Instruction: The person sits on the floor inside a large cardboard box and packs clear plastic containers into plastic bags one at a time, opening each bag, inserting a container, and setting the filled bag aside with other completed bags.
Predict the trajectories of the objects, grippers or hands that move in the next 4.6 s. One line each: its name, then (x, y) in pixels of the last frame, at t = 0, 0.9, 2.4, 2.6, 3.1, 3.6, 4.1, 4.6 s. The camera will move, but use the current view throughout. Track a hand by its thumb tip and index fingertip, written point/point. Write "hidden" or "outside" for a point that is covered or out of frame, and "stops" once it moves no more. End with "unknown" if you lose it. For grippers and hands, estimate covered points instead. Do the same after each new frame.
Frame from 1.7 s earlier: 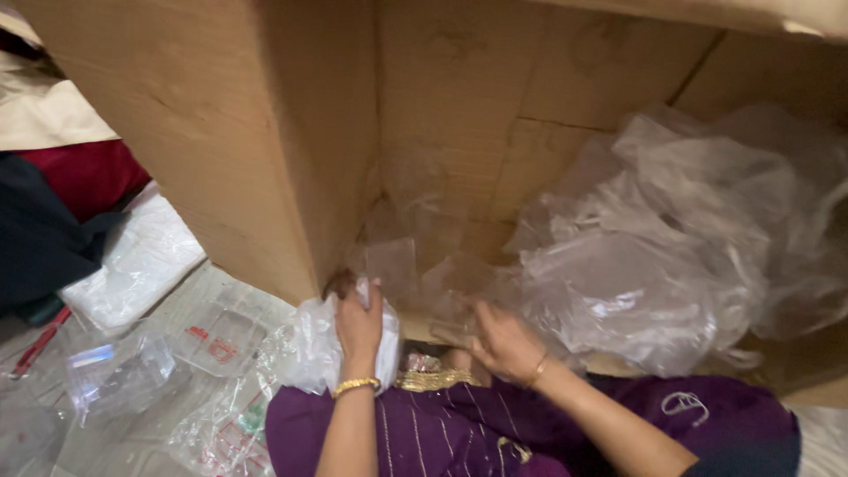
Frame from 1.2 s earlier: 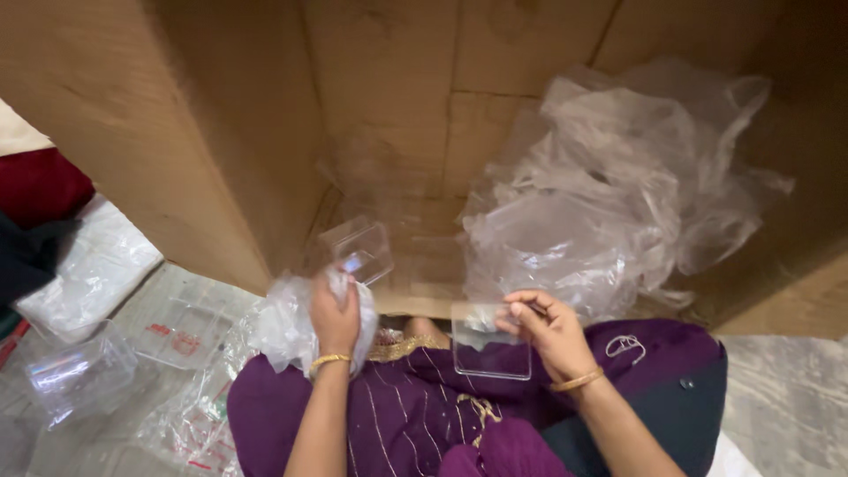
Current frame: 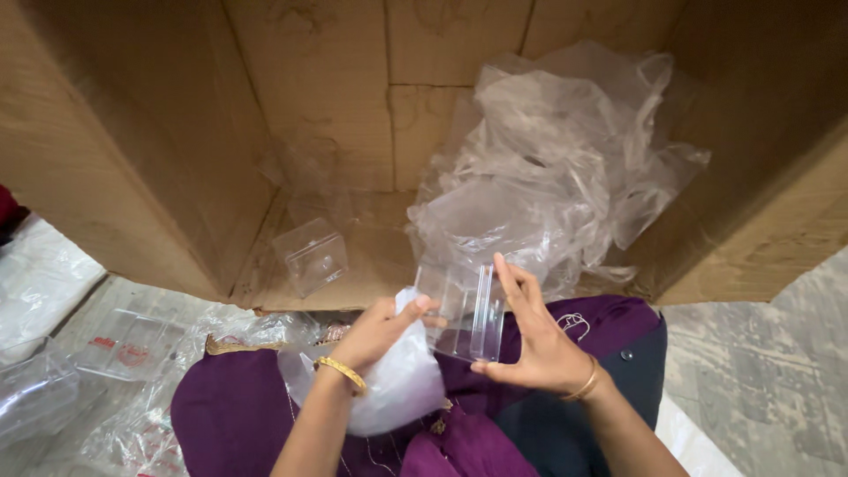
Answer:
bunch of empty clear plastic bags: (391, 378) (401, 399) (411, 402) (420, 399) (494, 326) (502, 365) (482, 395) (498, 402)
clear plastic container: (464, 311) (472, 323) (507, 343) (514, 339) hidden hidden hidden hidden
left hand: (425, 299)/(439, 309) (442, 317)/(442, 338) (487, 366)/(466, 306) (490, 334)/(459, 264) (504, 254)/(501, 244) (540, 305)/(539, 291) (500, 331)/(497, 348) (508, 336)/(512, 349)
right hand: (479, 371)/(502, 257) (477, 385)/(491, 273) (533, 328)/(508, 281) (550, 316)/(534, 282) (592, 292)/(606, 268) (553, 331)/(551, 320) (595, 326)/(576, 320) (563, 347)/(551, 362)

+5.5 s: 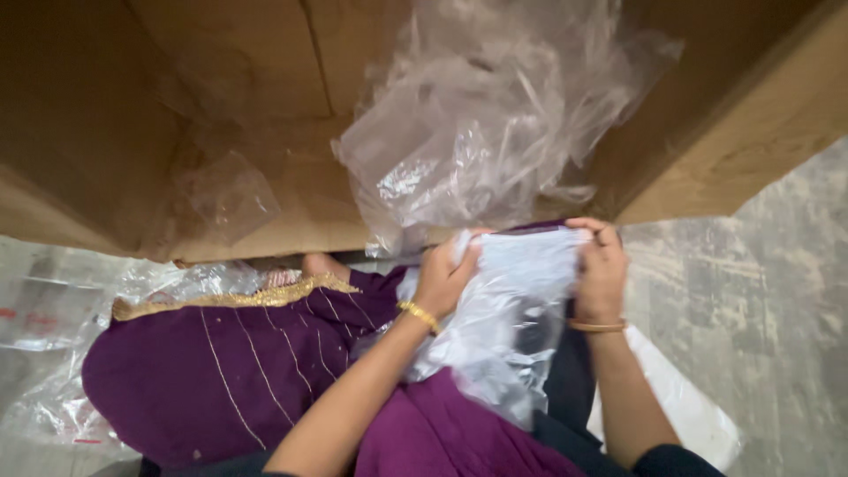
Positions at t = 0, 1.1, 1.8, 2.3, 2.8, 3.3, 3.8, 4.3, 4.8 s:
bunch of empty clear plastic bags: (490, 325) (435, 302) (340, 241) (290, 238) (264, 265) (237, 221) (216, 258) (230, 238) (232, 204)
clear plastic container: (530, 272) (614, 203) hidden hidden hidden hidden hidden hidden hidden
clear plastic container: (231, 193) (231, 193) (231, 193) (231, 193) (231, 193) (230, 178) (248, 285) (337, 81) hidden
clear plastic bag: (517, 298) (618, 213) (576, 201) stops
left hand: (473, 252)/(482, 243) (459, 215)/(464, 214) (271, 185)/(302, 160) (248, 213)/(246, 201) (204, 239)/(203, 236) (149, 150)/(169, 154) (131, 118)/(145, 119) (156, 153)/(195, 163) (139, 137)/(163, 134)
right hand: (583, 244)/(572, 227) (657, 230)/(641, 220) (337, 176)/(333, 166) (287, 180)/(282, 174) (311, 137)/(301, 138) (256, 117)/(240, 132) (175, 170)/(161, 190) (340, 36)/(376, 41) (210, 158)/(214, 152)

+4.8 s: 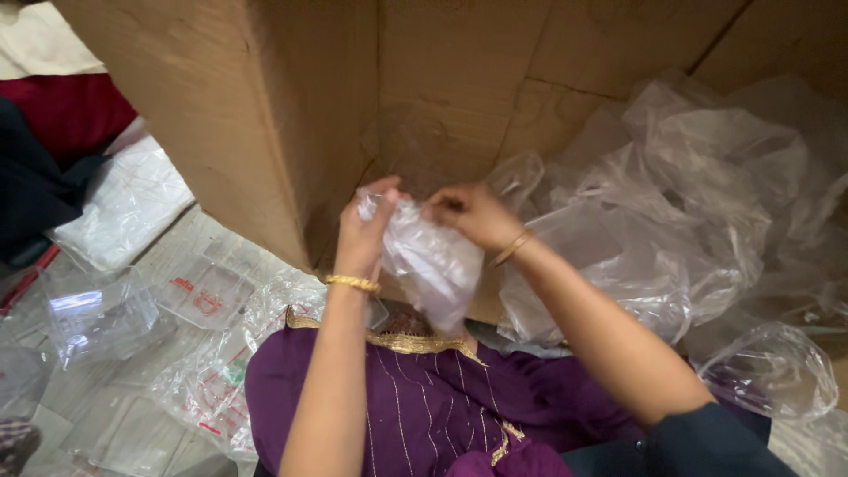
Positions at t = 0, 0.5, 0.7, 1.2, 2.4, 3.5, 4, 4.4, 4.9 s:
bunch of empty clear plastic bags: (427, 262) (435, 246) (413, 228) (430, 227) (497, 289) (476, 319) (468, 326) (447, 322) (427, 281)
clear plastic container: (411, 136) (411, 136) (411, 136) (402, 150) (553, 326) hidden hidden hidden hidden
left hand: (388, 191)/(396, 189) (376, 201)/(387, 211) (342, 196)/(353, 200) (381, 148)/(376, 153) (467, 217)/(469, 202) (438, 232)/(462, 241) (448, 269)/(453, 260) (392, 269)/(410, 276) (380, 229)/(384, 230)
right hand: (423, 218)/(421, 211) (440, 186)/(432, 194) (456, 169)/(449, 178) (422, 133)/(413, 122) (553, 229)/(521, 213) (478, 283)/(475, 259) (488, 281)/(477, 276) (487, 278)/(483, 296) (476, 221)/(479, 213)

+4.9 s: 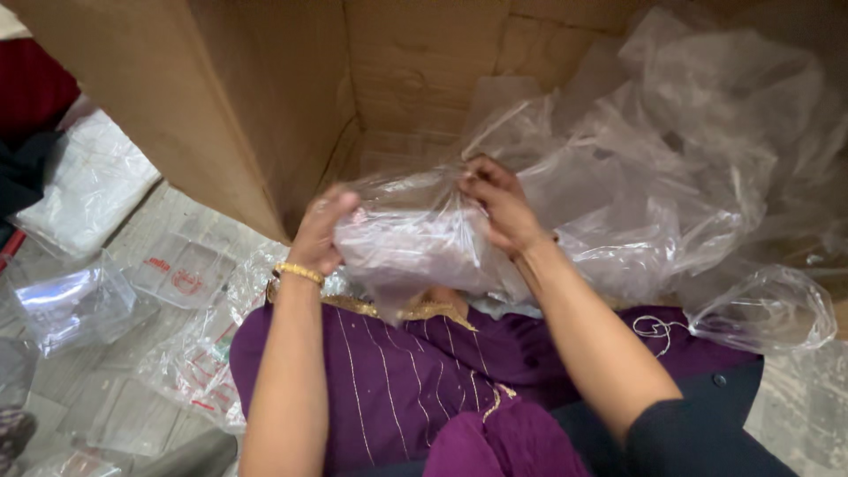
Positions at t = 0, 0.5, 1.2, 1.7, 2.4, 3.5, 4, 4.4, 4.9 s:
bunch of empty clear plastic bags: (411, 245) (407, 233) (418, 310) (466, 275) (447, 278) (422, 263) (431, 213) (429, 223) (400, 271)
clear plastic container: (394, 159) (399, 179) (454, 352) (569, 122) hidden hidden hidden hidden hidden
clear plastic container: hidden hidden hidden (444, 143) (444, 143) (444, 143) (424, 143) (422, 173) (395, 234)
left hand: (356, 193)/(362, 194) (362, 153)/(360, 161) (423, 160)/(412, 180) (425, 186)/(432, 198) (433, 218)/(441, 211) (365, 200)/(372, 208) (380, 114)/(366, 116) (398, 151)/(387, 160) (349, 205)/(357, 216)
right hand: (459, 178)/(463, 170) (438, 144)/(435, 141) (464, 261)/(405, 267) (622, 120)/(619, 107) (475, 237)/(462, 225) (475, 203)/(460, 214) (435, 131)/(435, 119) (443, 147)/(430, 126) (416, 195)/(413, 195)

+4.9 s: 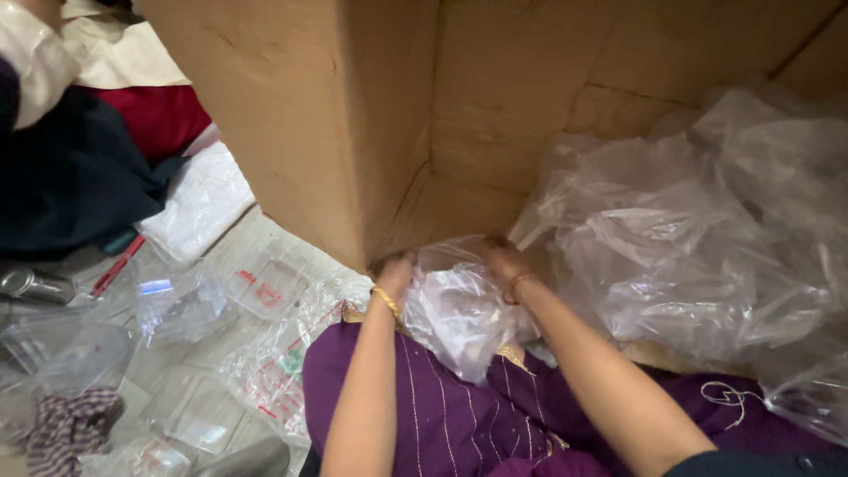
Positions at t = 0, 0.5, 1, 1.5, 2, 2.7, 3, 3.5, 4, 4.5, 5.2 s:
bunch of empty clear plastic bags: (457, 307) (463, 308) (459, 289) (469, 284) (410, 324) (428, 283) (390, 282) hidden hidden hidden hidden
clear plastic container: (453, 272) (467, 251) (465, 317) (472, 203) stops
bunch of bagged clear containers: hidden hidden hidden hidden hidden hidden hidden hidden (635, 251) (635, 251) (633, 271)
left hand: (417, 240)/(421, 251) (419, 215)/(423, 224) (452, 210)/(444, 196) (410, 204)/(425, 193) (365, 317)/(375, 304) (365, 356)/(376, 345) (383, 353)/(385, 336) (351, 395)/(356, 381) (402, 252)/(385, 232) (546, 272)/(518, 215) (484, 238)/(478, 229)
right hand: (481, 237)/(476, 237) (514, 217)/(506, 191) (498, 253)/(478, 257) (469, 320)/(450, 267) (465, 306)/(451, 295) (448, 319)/(447, 313) (427, 323)/(431, 325) (435, 345)/(430, 344) (601, 227)/(599, 208) (650, 250)/(653, 236) (596, 257)/(610, 209)

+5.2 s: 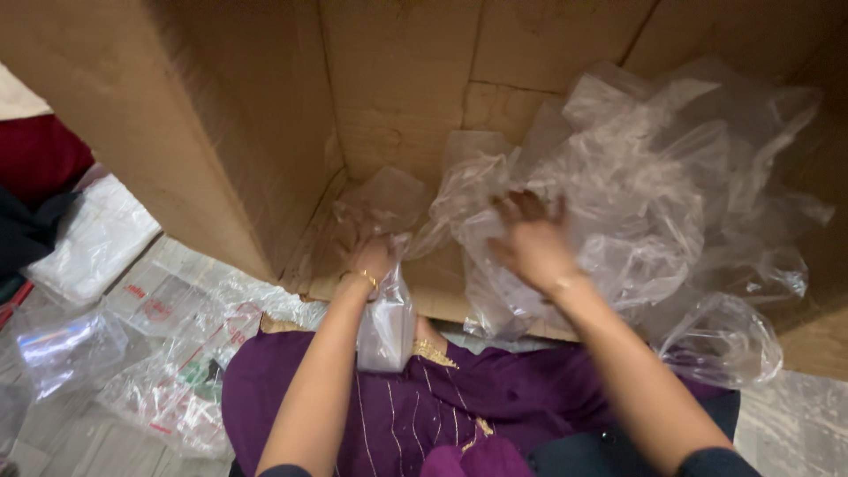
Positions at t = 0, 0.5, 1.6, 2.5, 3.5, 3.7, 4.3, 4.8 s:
clear plastic container: (384, 201) (407, 229) hidden hidden hidden hidden hidden hidden
bunch of bagged clear containers: (537, 252) (506, 250) (494, 291) (456, 302) (548, 316) (590, 336) outside outside
left hand: (399, 238)/(394, 230) (433, 240)/(434, 208) (494, 260)/(486, 213) (450, 241)/(429, 234) (633, 249)/(621, 229) (751, 317)/(735, 281) outside outside
right hand: (493, 242)/(498, 195) (489, 192)/(487, 180) (575, 266)/(576, 261) (622, 188)/(619, 164) (665, 285)/(665, 241) (748, 346)/(778, 259) outside outside

